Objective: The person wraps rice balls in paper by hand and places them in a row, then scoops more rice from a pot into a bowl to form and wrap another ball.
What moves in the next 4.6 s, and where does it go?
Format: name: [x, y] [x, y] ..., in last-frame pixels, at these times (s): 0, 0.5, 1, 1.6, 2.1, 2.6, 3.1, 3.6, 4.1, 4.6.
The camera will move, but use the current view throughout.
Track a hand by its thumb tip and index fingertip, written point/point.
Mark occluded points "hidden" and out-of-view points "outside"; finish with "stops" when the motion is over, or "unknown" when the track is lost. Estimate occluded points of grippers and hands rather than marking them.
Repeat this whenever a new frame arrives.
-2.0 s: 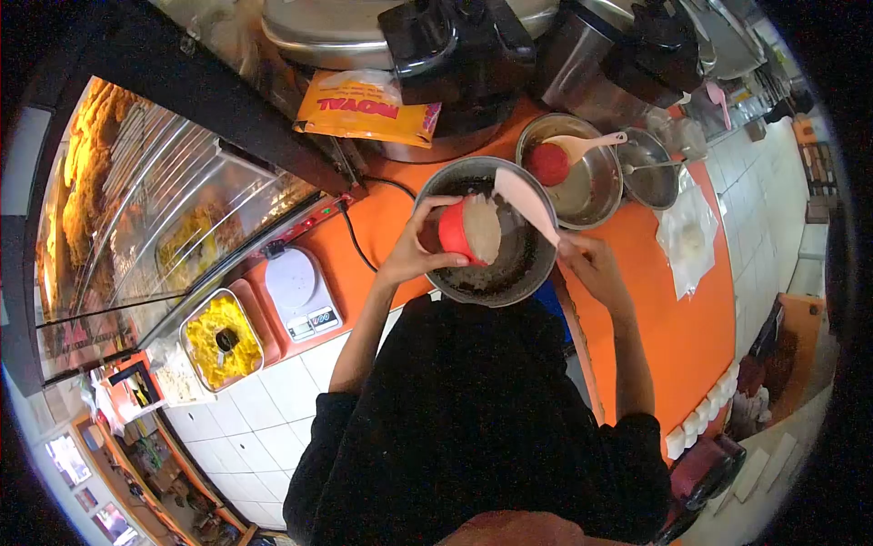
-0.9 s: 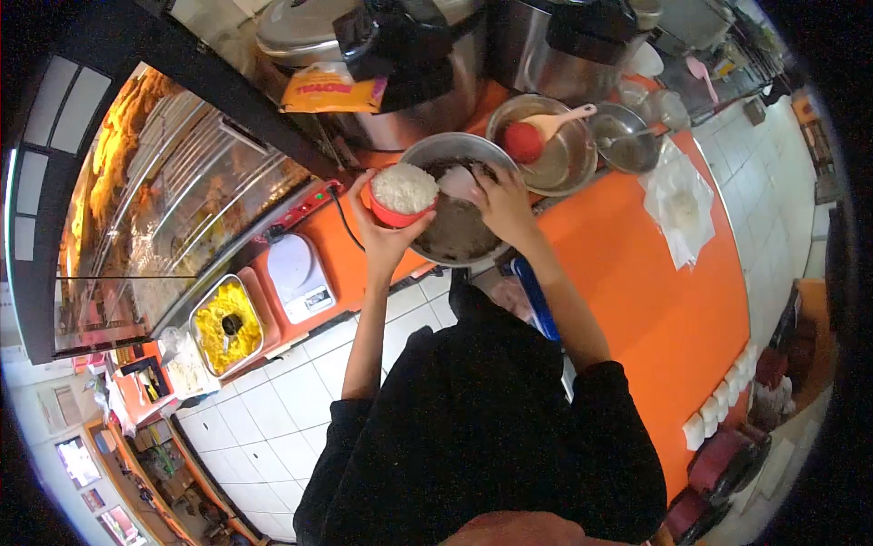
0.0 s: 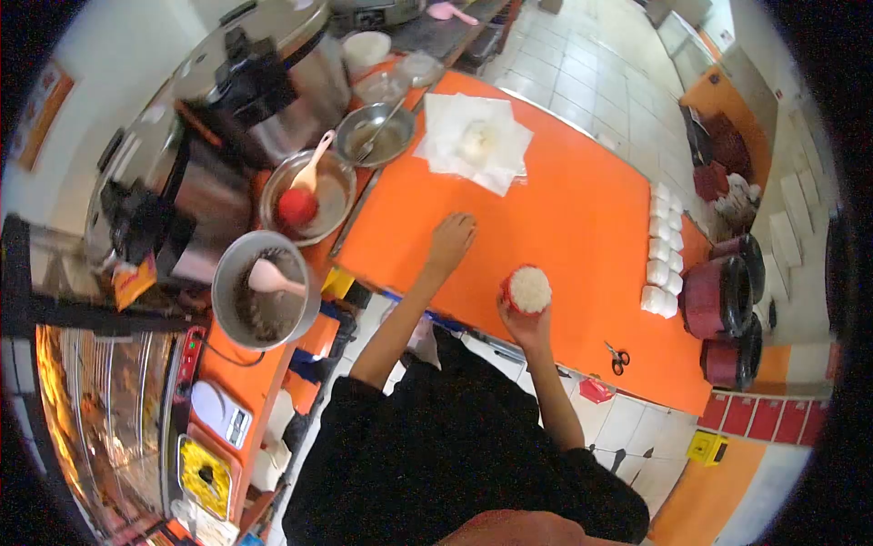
red rice mold cup: [527, 292] [579, 308] [563, 274] [560, 272] [557, 266] [569, 223] [577, 223] [584, 226] stops
white rice ball: [529, 289] [581, 307] [564, 272] [560, 270] [557, 264] [569, 222] [576, 222] [583, 225] stops
left hand: [473, 232]/[470, 225] [481, 185]/[484, 179] [492, 169]/[490, 169] [491, 176]/[488, 175] [499, 171]/[499, 169] [501, 166]/[499, 166] [496, 186]/[500, 179] [495, 179]/[495, 176] [492, 168]/[485, 166] [489, 176]/[490, 183]
right hand: [551, 290]/[519, 278] [592, 312]/[570, 297] [576, 276]/[553, 265] [571, 273]/[550, 262] [573, 263]/[550, 255] [586, 224]/[563, 220] [588, 210]/[575, 221] [591, 206]/[592, 201] [508, 175]/[507, 175] [507, 183]/[516, 178]

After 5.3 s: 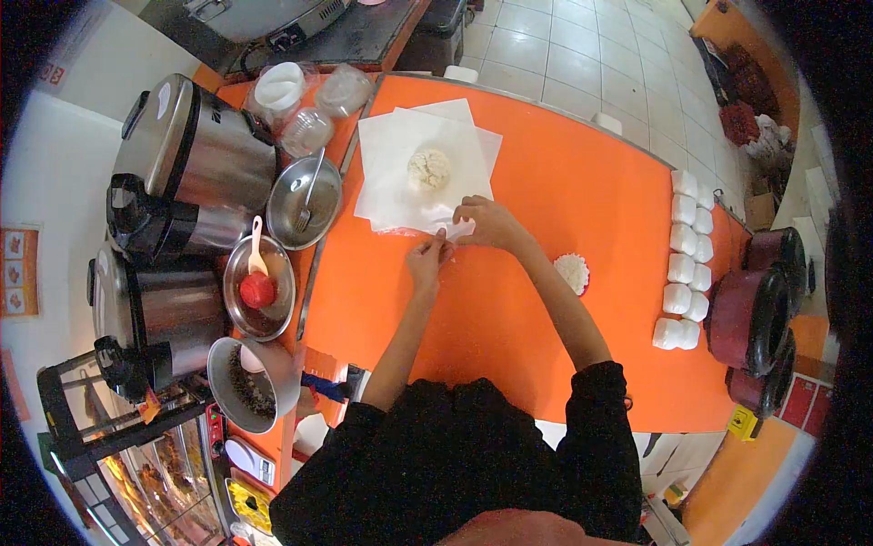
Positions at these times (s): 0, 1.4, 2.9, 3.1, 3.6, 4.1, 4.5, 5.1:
red rice mold cup: [572, 276] [572, 276] [559, 313] [558, 308] [560, 314] [542, 321] [243, 400] [262, 379]
rice ball with paper wrapper: [428, 169] [611, 218] [616, 229] stops
white wrapping paper sheet: [452, 227] [503, 211] [546, 330] [545, 325] [543, 338] [529, 347] [529, 351] [536, 356]
white rice ball: [572, 273] [572, 273] [572, 273] [572, 273] [572, 273] [572, 273] [572, 273] [561, 300]
left hand: [441, 230]/[446, 243] [456, 257]/[450, 261] [516, 368]/[522, 351] [504, 355]/[520, 336] [496, 377]/[511, 365] [486, 373]/[497, 365] [473, 373]/[479, 362] [476, 363]/[485, 358]
right hand: [459, 236]/[469, 226] [636, 286]/[635, 281] [547, 330]/[573, 305] [546, 325]/[572, 299] [549, 339]/[566, 309] [515, 352]/[543, 317] [252, 427]/[219, 401] [497, 402]/[505, 389]

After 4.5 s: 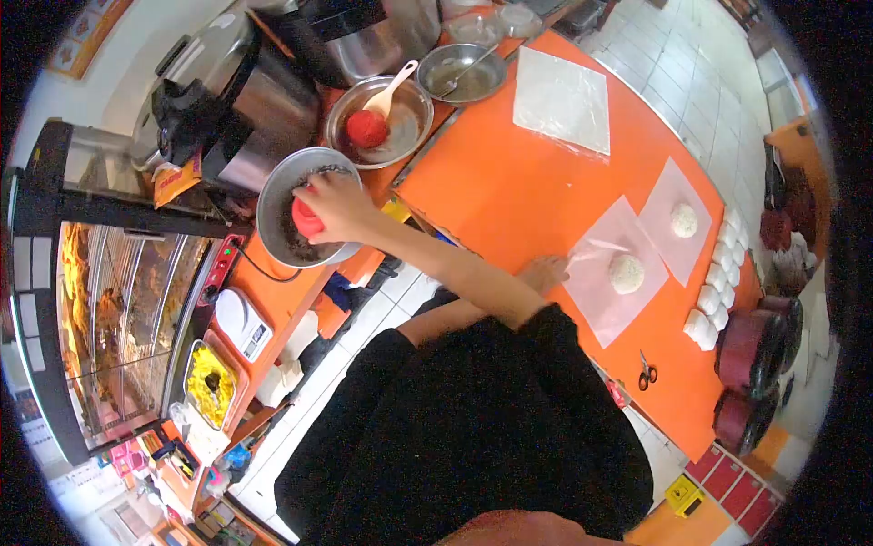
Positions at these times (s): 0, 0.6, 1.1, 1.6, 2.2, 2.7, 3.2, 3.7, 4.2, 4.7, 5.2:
red rice mold cup: [310, 216] [333, 208] stops
white rice ball: [626, 273] [615, 272] [591, 276] hidden hidden hidden hidden hidden hidden hidden hidden
left hand: [557, 280]/[565, 272] [570, 265]/[580, 263] [579, 263]/[579, 259] [609, 240]/[604, 234] [603, 302]/[627, 299] [607, 298]/[630, 296] [630, 246]/[651, 238] [634, 260]/[640, 258] [623, 240]/[632, 240] [626, 291]/[627, 286] [625, 277]/[628, 271]
right hand: [317, 242]/[298, 190] [584, 305]/[597, 292] [618, 341]/[620, 336] [635, 308]/[629, 321] [634, 267]/[647, 257] [644, 266]/[658, 263] [647, 284]/[652, 276] [632, 278]/[631, 284] [618, 303]/[620, 297] [624, 305]/[626, 299] [629, 306]/[636, 295]

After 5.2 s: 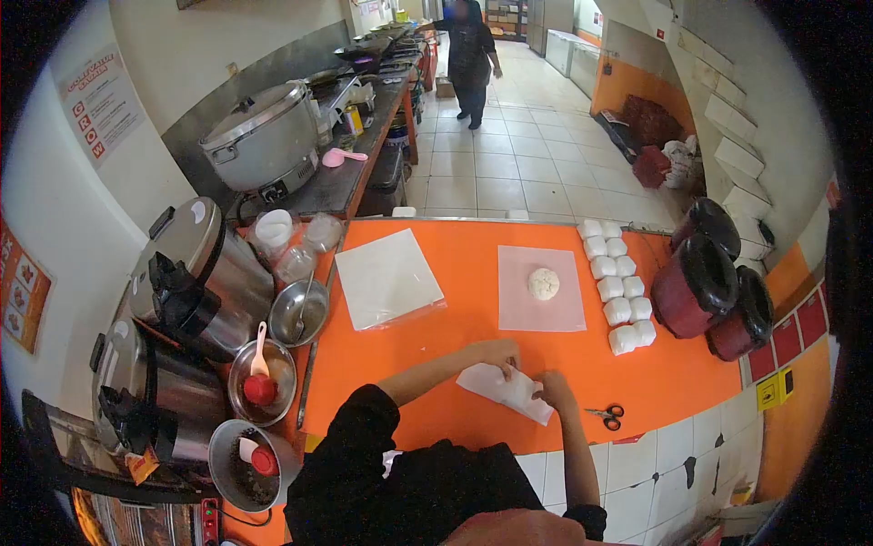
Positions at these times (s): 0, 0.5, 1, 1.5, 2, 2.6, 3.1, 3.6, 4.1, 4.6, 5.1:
white wrapping paper sheet: [509, 389] [506, 395] [508, 393] [503, 409] [503, 400] [513, 399] [505, 360] [529, 385] [561, 370] [650, 353] [651, 357]
left hand: [510, 381]/[512, 372] [491, 393]/[492, 386] [487, 391]/[492, 384] [485, 407]/[501, 396] [489, 404]/[498, 390] [491, 376]/[512, 388] [501, 355]/[500, 352] [534, 384]/[525, 376] [534, 353]/[534, 344] [516, 328]/[517, 317] [523, 318]/[529, 302]
right hand: [536, 394]/[536, 381] [522, 410]/[525, 406] [525, 407]/[526, 406] [519, 414]/[516, 398] [518, 386]/[519, 386] [530, 397]/[532, 393] [504, 367]/[518, 355] [542, 370]/[535, 375] [558, 370]/[574, 358] [649, 345]/[664, 340] [548, 326]/[550, 319]

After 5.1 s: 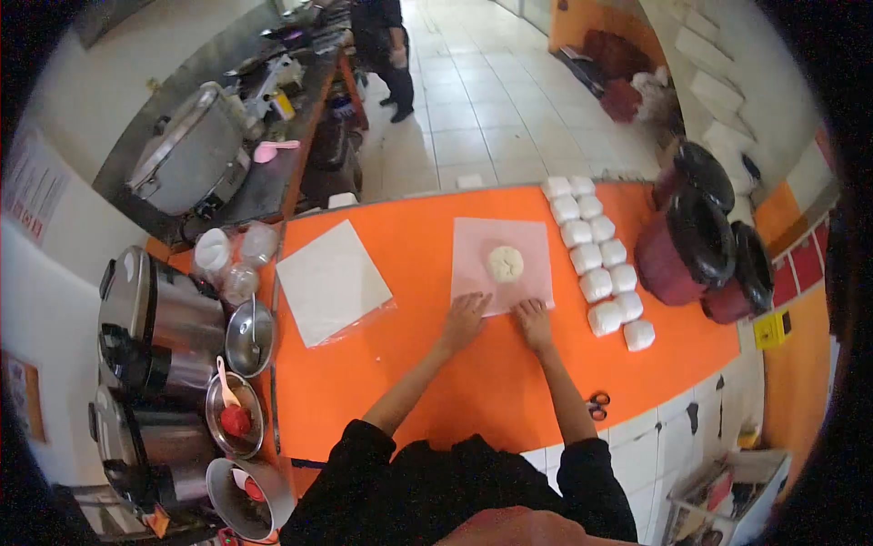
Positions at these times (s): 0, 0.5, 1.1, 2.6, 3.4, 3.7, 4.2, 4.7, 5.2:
rice ball with paper wrapper: [505, 265] [498, 304] [494, 371] [490, 382] [494, 380] [492, 379] [488, 398] [489, 387] [482, 431]
left hand: [482, 314]/[487, 296] [452, 345]/[455, 342] [452, 361]/[450, 359] [473, 374]/[485, 364] [488, 377]/[493, 366] [472, 380]/[474, 367] [464, 404]/[466, 397] [468, 393]/[471, 380] [466, 434]/[476, 417]
right hand: [515, 315]/[516, 307] [531, 359]/[526, 352] [540, 375]/[537, 385] [506, 389]/[502, 381] [508, 381]/[509, 366] [516, 376]/[512, 366] [511, 415]/[512, 403] [509, 394]/[509, 382] [499, 433]/[497, 418]

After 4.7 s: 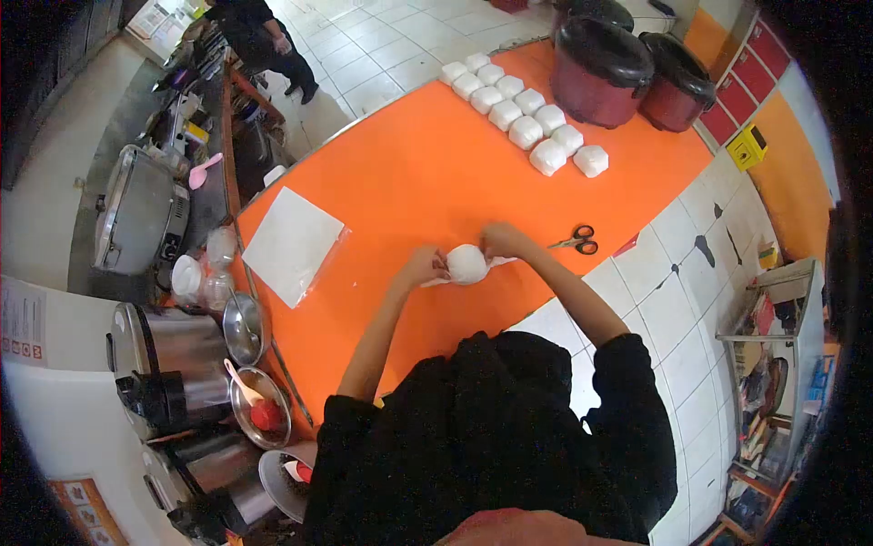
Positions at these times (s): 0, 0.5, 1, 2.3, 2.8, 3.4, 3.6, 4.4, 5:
rice ball with paper wrapper: [467, 263] [475, 303] [531, 319] [488, 260] [533, 212] [571, 178] [571, 178] [571, 178] hidden
left hand: [449, 277]/[446, 264] [460, 313]/[462, 291] [514, 329]/[518, 312] [480, 252]/[482, 239] [506, 231]/[498, 214] [404, 288]/[401, 279] [396, 306]/[389, 295] [423, 438]/[446, 394] [541, 518]/[514, 491]
right hand: [488, 261]/[483, 251] [490, 297]/[482, 284] [564, 331]/[560, 335] [483, 276]/[506, 257] [542, 196]/[528, 201] [578, 183]/[588, 186] [580, 227]/[585, 224] [468, 322]/[450, 299] [502, 420]/[493, 423]

